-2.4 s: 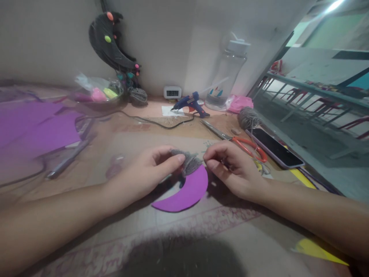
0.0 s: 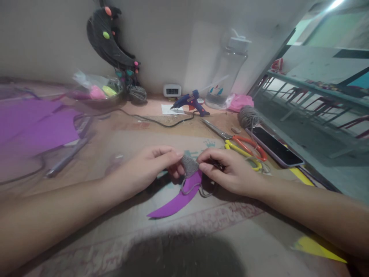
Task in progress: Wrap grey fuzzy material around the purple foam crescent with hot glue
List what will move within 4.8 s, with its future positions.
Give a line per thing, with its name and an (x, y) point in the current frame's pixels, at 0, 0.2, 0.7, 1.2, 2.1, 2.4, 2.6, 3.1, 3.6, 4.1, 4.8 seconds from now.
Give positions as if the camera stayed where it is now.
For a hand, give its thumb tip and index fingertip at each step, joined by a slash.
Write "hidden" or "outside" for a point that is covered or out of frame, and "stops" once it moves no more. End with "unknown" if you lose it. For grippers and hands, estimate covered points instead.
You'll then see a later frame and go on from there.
left hand: (185, 152)/(183, 174) (184, 150)/(184, 175) (189, 154)/(188, 161) (190, 161)/(187, 170) (192, 165)/(185, 171) (190, 165)/(184, 171) (190, 166)/(185, 172) (189, 167)/(188, 173) (190, 169)/(187, 173) (190, 167)/(188, 173) (189, 157)/(181, 173)
right hand: (200, 167)/(198, 170) (198, 171)/(197, 172) (199, 177)/(201, 179) (199, 172)/(198, 175) (209, 173)/(197, 165) (209, 160)/(195, 131) (202, 164)/(189, 143) (200, 169)/(191, 155) (198, 166)/(189, 157) (200, 165)/(190, 158) (196, 169)/(197, 172)

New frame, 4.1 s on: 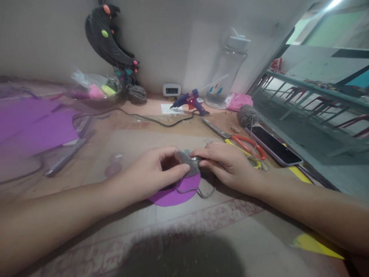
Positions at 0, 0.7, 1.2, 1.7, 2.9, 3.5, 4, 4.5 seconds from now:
purple foam crescent wrapped with grey yarn: (187, 185) (188, 187) (190, 188) (191, 185) (191, 177) (187, 177) (184, 175) (180, 165)
blue hot glue gun: (189, 101) (189, 101) (189, 101) (189, 101) (189, 101) (189, 101) (189, 101) (199, 110)
left hand: (191, 166)/(188, 172) (189, 156)/(181, 172) (188, 157)/(183, 172) (182, 145)/(182, 166) (185, 151)/(185, 150) (188, 154)/(183, 161) (188, 152)/(183, 157) (179, 139)/(175, 147)
right hand: (200, 164)/(190, 157) (196, 169)/(197, 171) (197, 170)/(198, 171) (198, 167)/(199, 170) (199, 165)/(198, 167) (200, 151)/(198, 148) (205, 139)/(200, 125) unknown

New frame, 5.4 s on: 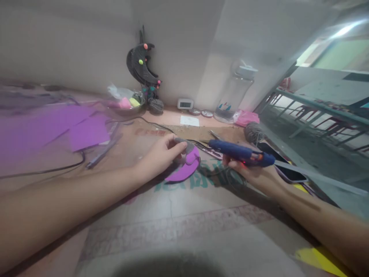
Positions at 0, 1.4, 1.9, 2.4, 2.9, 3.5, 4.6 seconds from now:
blue hot glue gun: (241, 154) (226, 168) (226, 168) (230, 165) (230, 163) (232, 161) (247, 135)
right hand: (225, 159)/(226, 160) (212, 176)/(220, 174) (213, 174)/(221, 173) (216, 169)/(223, 169) (217, 168)/(225, 168) (219, 166)/(227, 167) (237, 141)/(236, 137)

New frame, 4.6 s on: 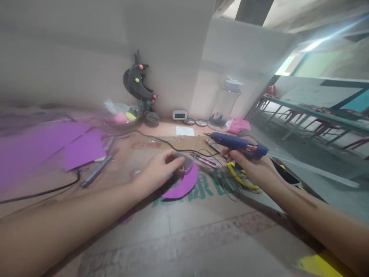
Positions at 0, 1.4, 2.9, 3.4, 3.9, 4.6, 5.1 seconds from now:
purple foam crescent wrapped with grey yarn: (187, 179) (188, 181) (187, 181) (190, 183) (189, 186) (191, 189) (191, 191)
blue hot glue gun: (238, 145) (197, 124) stops
left hand: (186, 158)/(181, 165) (187, 160)/(184, 167) (187, 161)/(183, 167) (188, 163)/(184, 169) (189, 166)/(185, 172) (191, 170)/(186, 175) (191, 172)/(186, 177)
right hand: (229, 150)/(228, 147) (199, 162)/(193, 144) (198, 171)/(200, 165) (200, 167)/(199, 168) (200, 167)/(198, 169) (201, 169)/(196, 169) (201, 170)/(201, 174)

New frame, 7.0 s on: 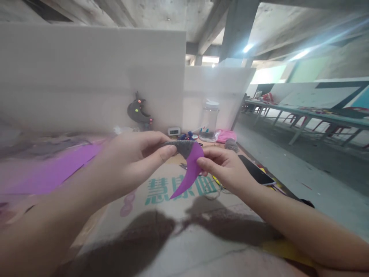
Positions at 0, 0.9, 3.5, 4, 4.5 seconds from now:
purple foam crescent wrapped with grey yarn: (192, 163) (181, 162) hidden (87, 103) (125, 131)
ball of grey yarn: (231, 145) (231, 145) (231, 145) (224, 141) (217, 135)
left hand: (168, 154)/(170, 155) (168, 152)/(161, 163) unknown
right hand: (194, 160)/(191, 166) (191, 166)/(186, 180) (231, 154)/(241, 158) (239, 136)/(234, 146) (272, 91)/(261, 105)

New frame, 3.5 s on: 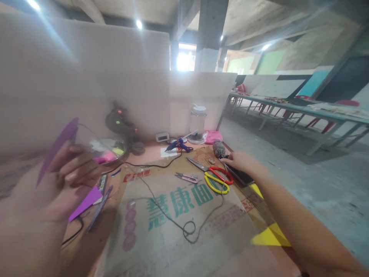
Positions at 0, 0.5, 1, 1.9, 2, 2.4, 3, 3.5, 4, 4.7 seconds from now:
purple foam crescent wrapped with grey yarn: hidden (56, 144) (115, 165) (173, 192) (175, 194) (173, 187) (160, 180) (144, 170) (145, 173) (147, 177)
blue hot glue gun: (178, 145) (178, 145) (178, 145) (178, 145) (178, 145) (178, 145) (178, 145) (178, 145) (175, 145) (203, 146)
ball of grey yarn: (219, 149) (214, 147) (209, 145) stops
right hand: (221, 159)/(230, 161) (228, 145)/(224, 153) (272, 140)/(262, 150) (184, 177)/(185, 174) (185, 174)/(182, 162) (175, 184)/(176, 188) (181, 196)/(181, 195) (194, 157)/(193, 150) (175, 147)/(176, 146) (192, 157)/(190, 159)

